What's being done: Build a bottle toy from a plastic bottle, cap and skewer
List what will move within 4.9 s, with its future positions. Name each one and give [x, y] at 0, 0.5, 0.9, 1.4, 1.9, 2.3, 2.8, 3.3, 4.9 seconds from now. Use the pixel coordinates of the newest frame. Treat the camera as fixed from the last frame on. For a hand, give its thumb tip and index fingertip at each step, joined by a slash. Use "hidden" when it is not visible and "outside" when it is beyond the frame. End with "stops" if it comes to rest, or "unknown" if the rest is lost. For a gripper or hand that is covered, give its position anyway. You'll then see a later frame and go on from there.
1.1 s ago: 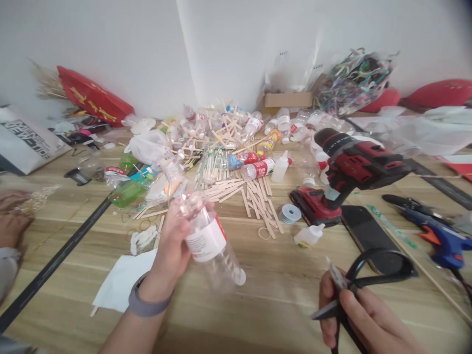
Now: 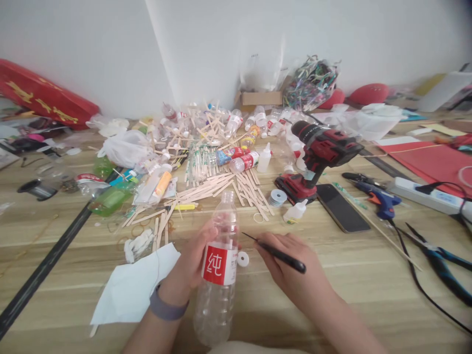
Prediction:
clear plastic bottle with red and white label: [219, 269] [226, 283] [222, 280] [228, 263] [225, 268] [228, 256] [229, 259] [226, 273] [233, 238]
black scissors: [267, 249] [268, 271] [268, 266] [266, 263] [270, 266] [271, 249] [273, 243] [279, 241] [279, 268]
left hand: [220, 228]/[228, 218] [228, 241]/[235, 222] [221, 236]/[235, 226] [224, 221]/[228, 206] [234, 232]/[231, 208] [247, 247]/[227, 204] [243, 238]/[229, 203] [242, 224]/[244, 234] [210, 237]/[223, 232]
right hand: [259, 243]/[256, 249] [266, 254]/[250, 252] [265, 251]/[250, 250] [264, 247]/[248, 239] [269, 250]/[249, 235] [261, 252]/[255, 262] [260, 247]/[261, 262] [274, 235]/[264, 229] [277, 248]/[258, 244]

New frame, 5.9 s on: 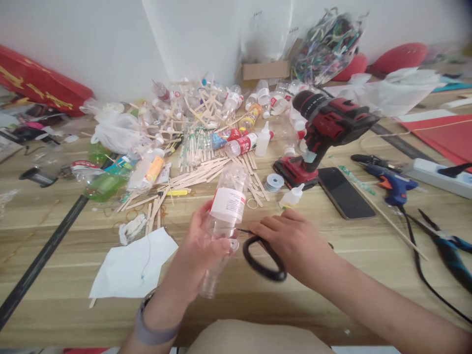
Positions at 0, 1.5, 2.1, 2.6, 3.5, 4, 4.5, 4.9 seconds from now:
clear plastic bottle with red and white label: [225, 218] [227, 216] [228, 215] [227, 219] [225, 220] [222, 220] [220, 218] [211, 223]
black scissors: [262, 241] [266, 236] [273, 253] [270, 242] [266, 239] [275, 248] [255, 233] [243, 223]
left hand: [234, 236]/[215, 202] [235, 229]/[216, 207] [236, 245]/[214, 204] [230, 239]/[219, 208] [222, 229]/[232, 219] [209, 225]/[231, 221] [198, 242]/[227, 222] [177, 248]/[225, 226]
right hand: [260, 231]/[252, 234] [270, 224]/[261, 227] [251, 232]/[258, 269] [247, 236]/[253, 264] [257, 232]/[257, 243] [269, 225]/[260, 217] unknown

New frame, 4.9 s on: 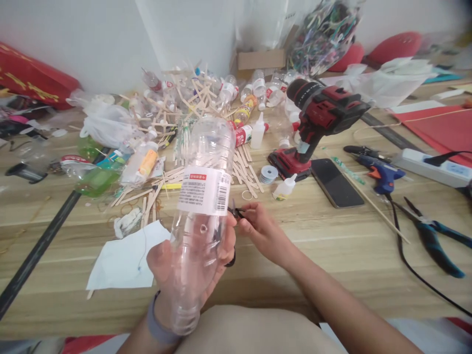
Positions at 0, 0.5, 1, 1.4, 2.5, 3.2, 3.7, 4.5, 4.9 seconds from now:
clear plastic bottle with red and white label: [202, 211] [215, 206] [217, 205] [219, 203] [218, 204] [217, 203] [224, 203] [229, 206] [231, 207]
black scissors: [237, 213] [274, 218] [283, 254] [285, 254] [269, 260] [273, 258] [273, 256] [276, 260] [286, 261]
left hand: [168, 235]/[217, 214] [208, 221]/[224, 205] [217, 231]/[218, 204] [226, 243]/[215, 204] [215, 224]/[221, 205] [214, 228]/[221, 207] [214, 221]/[227, 203] [216, 218]/[239, 210] [218, 219]/[240, 211]
right hand: [239, 219]/[241, 211] [265, 230]/[256, 209] [288, 249]/[260, 268] [294, 244]/[269, 263] [264, 261]/[237, 255] [278, 254]/[243, 266] [279, 257]/[244, 271] [276, 265]/[253, 266] [321, 266]/[265, 275]

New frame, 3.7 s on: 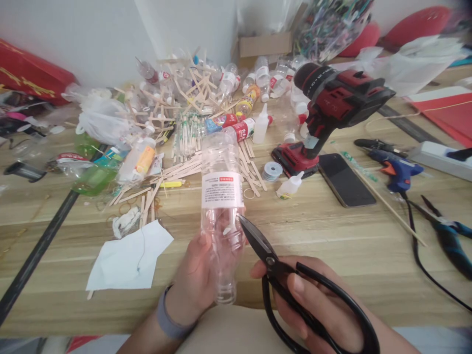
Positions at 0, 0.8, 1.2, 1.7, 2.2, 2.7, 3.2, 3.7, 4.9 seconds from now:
clear plastic bottle with red and white label: [223, 206] [228, 210] [231, 212] [230, 210] [223, 207] [232, 210] [238, 219] [239, 222] [247, 230]
black scissors: [277, 267] [280, 269] [292, 274] [293, 271] [285, 270] [290, 272] [296, 279] hidden [308, 290]
left hand: [211, 228]/[226, 206] [214, 224]/[239, 214] [216, 225]/[240, 215] [221, 233]/[235, 210] [222, 239]/[230, 209] [220, 230]/[241, 214] [216, 230]/[246, 226] [215, 232]/[245, 228] [217, 241]/[251, 237]
right hand: [284, 272]/[245, 281] [280, 277]/[255, 274] [334, 285]/[268, 288] [336, 255]/[273, 295] [322, 260]/[265, 289] [325, 279]/[267, 292] [336, 297]/[274, 300] unknown

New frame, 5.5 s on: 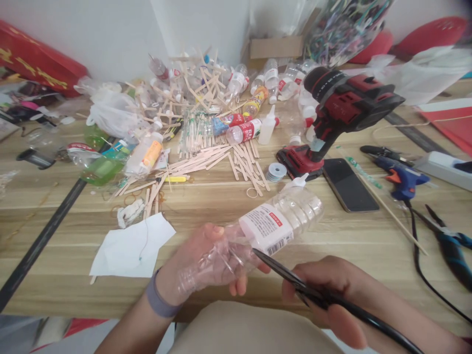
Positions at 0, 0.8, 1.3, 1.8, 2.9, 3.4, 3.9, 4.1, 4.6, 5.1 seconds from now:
clear plastic bottle with red and white label: [254, 236] [242, 234] [241, 240] [244, 243] [241, 227] [237, 218] [231, 210] [226, 208] [224, 208] [230, 212]
black scissors: [306, 289] [310, 256] [303, 252] [296, 247] [302, 265] [289, 260] [277, 252] [275, 257] [280, 248] [292, 238]
left hand: [220, 231]/[264, 237] [219, 230]/[248, 236] [232, 233]/[248, 243] [239, 238]/[253, 243] [216, 233]/[242, 224] [219, 224]/[241, 218] [220, 216]/[243, 213] [218, 215]/[237, 210] [216, 220]/[227, 207] [219, 224]/[236, 211]
right hand: [317, 312]/[289, 316] [323, 262]/[295, 238] unknown

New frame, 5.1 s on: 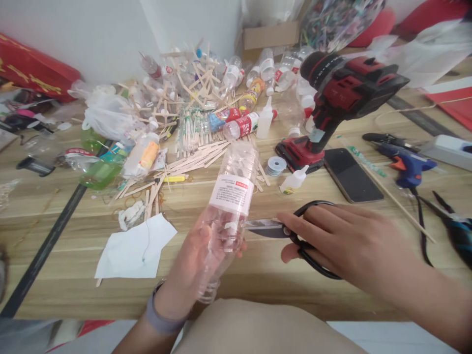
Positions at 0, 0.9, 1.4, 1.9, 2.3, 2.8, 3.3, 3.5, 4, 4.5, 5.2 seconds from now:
clear plastic bottle with red and white label: [228, 210] [232, 215] [229, 208] [224, 207] [227, 209] [229, 209] [230, 203] [229, 200] [210, 188] [234, 241] [223, 230]
black scissors: [294, 234] [293, 240] [286, 248] [284, 252] [285, 250] [286, 243] [277, 240] [274, 239] [279, 243] [265, 210] [275, 211]
left hand: [217, 223]/[235, 209] [220, 223]/[239, 213] [219, 219]/[236, 208] [215, 219]/[226, 204] [222, 225]/[231, 212] [222, 220]/[235, 207] [222, 211]/[236, 202] [221, 208]/[234, 198] [227, 222]/[226, 194] [231, 210]/[226, 197] [224, 204]/[231, 192]
right hand: [287, 243]/[285, 224] [287, 253]/[285, 234] [270, 259]/[270, 247] [261, 274]/[263, 240] [266, 279]/[274, 246] [270, 270]/[276, 236] [261, 261]/[271, 240] [254, 250]/[263, 236] [258, 249]/[261, 237] [261, 215]/[247, 203] [264, 224]/[266, 204]

